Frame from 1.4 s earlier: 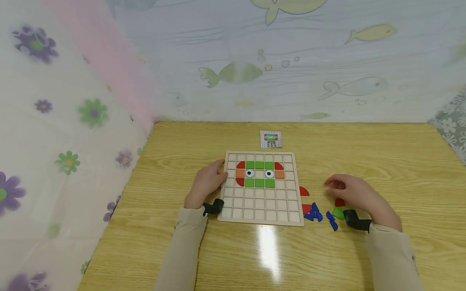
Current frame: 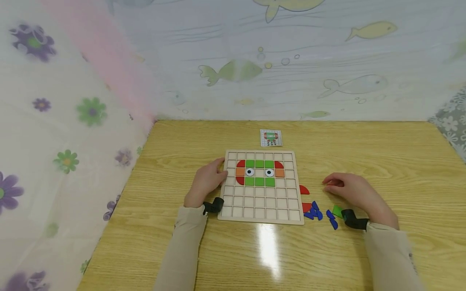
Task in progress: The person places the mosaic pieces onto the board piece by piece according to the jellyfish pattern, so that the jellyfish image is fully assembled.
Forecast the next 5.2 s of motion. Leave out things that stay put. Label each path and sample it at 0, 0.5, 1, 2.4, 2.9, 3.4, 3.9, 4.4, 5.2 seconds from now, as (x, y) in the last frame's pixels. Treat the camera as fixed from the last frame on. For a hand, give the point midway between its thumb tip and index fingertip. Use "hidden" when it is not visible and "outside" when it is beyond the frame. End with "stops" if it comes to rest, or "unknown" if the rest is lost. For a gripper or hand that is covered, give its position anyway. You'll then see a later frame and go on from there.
red quarter-circle tile: (330, 183) (306, 178) (284, 180) (280, 182) stops
right hand: (321, 186) (296, 179) (280, 175) (277, 178) (290, 172) (298, 182) (308, 190) (331, 203) (327, 205)

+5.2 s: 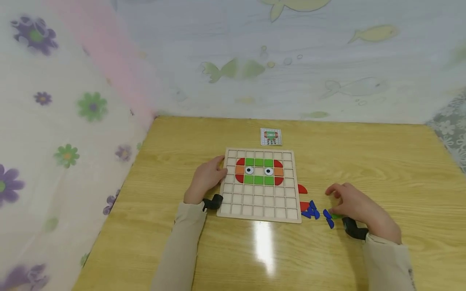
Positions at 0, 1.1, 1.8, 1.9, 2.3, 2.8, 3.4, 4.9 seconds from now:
green square tile: (336, 214) (322, 195) (281, 184) (276, 184) (262, 186) (259, 189) stops
right hand: (324, 204) (319, 194) (277, 181) (272, 181) (262, 184) (257, 189) (274, 180) (299, 188)

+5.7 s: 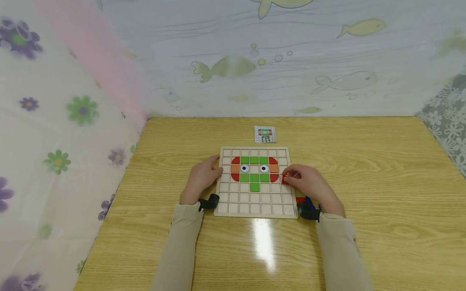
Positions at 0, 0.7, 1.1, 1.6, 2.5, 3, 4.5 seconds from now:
red quarter-circle tile: (286, 179) (265, 186) stops
red quarter-circle tile: (300, 200) (300, 200) (300, 200) (300, 200) (300, 201) (300, 194) (272, 174)
right hand: (281, 177) (261, 185) (261, 187) (273, 179) (295, 197) (294, 192) (266, 178)

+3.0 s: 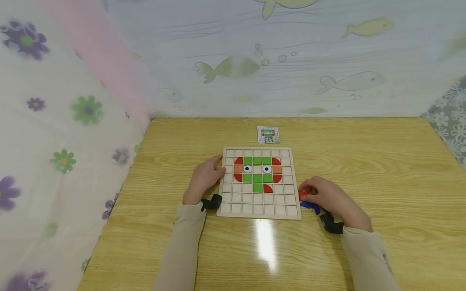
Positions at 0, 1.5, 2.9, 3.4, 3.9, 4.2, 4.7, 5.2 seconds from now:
red quarter-circle tile: (303, 195) (275, 175) (248, 188) stops
right hand: (298, 193) (269, 178) (246, 186) (250, 180) (274, 182) (289, 183) (314, 196) (319, 205)

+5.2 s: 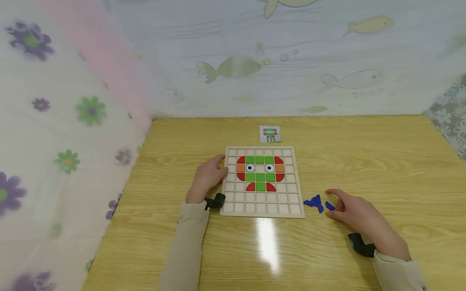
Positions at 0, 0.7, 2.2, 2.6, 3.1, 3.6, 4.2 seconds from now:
blue semicircle tile: (331, 211) (327, 205) (270, 185) (259, 188) (250, 196) stops
blue semicircle tile: (330, 206) (321, 201) hidden (321, 199) stops
right hand: (323, 203) (324, 206) (265, 188) (256, 186) (245, 193) (246, 194) (250, 190)

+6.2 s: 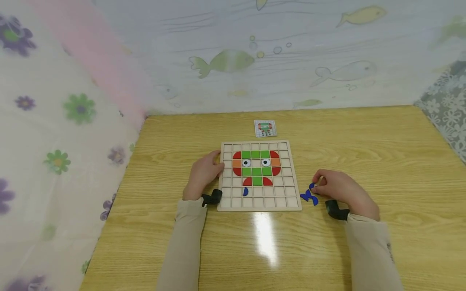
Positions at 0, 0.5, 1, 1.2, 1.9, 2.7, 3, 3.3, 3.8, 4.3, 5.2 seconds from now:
blue semicircle tile: (317, 187) (311, 183) hidden hidden hidden (266, 184) (249, 195) (247, 200) stops
right hand: (310, 187) (307, 185) (307, 175) (307, 175) (306, 177) (262, 182) (247, 193) (244, 197) (243, 200) (243, 204) (273, 182)

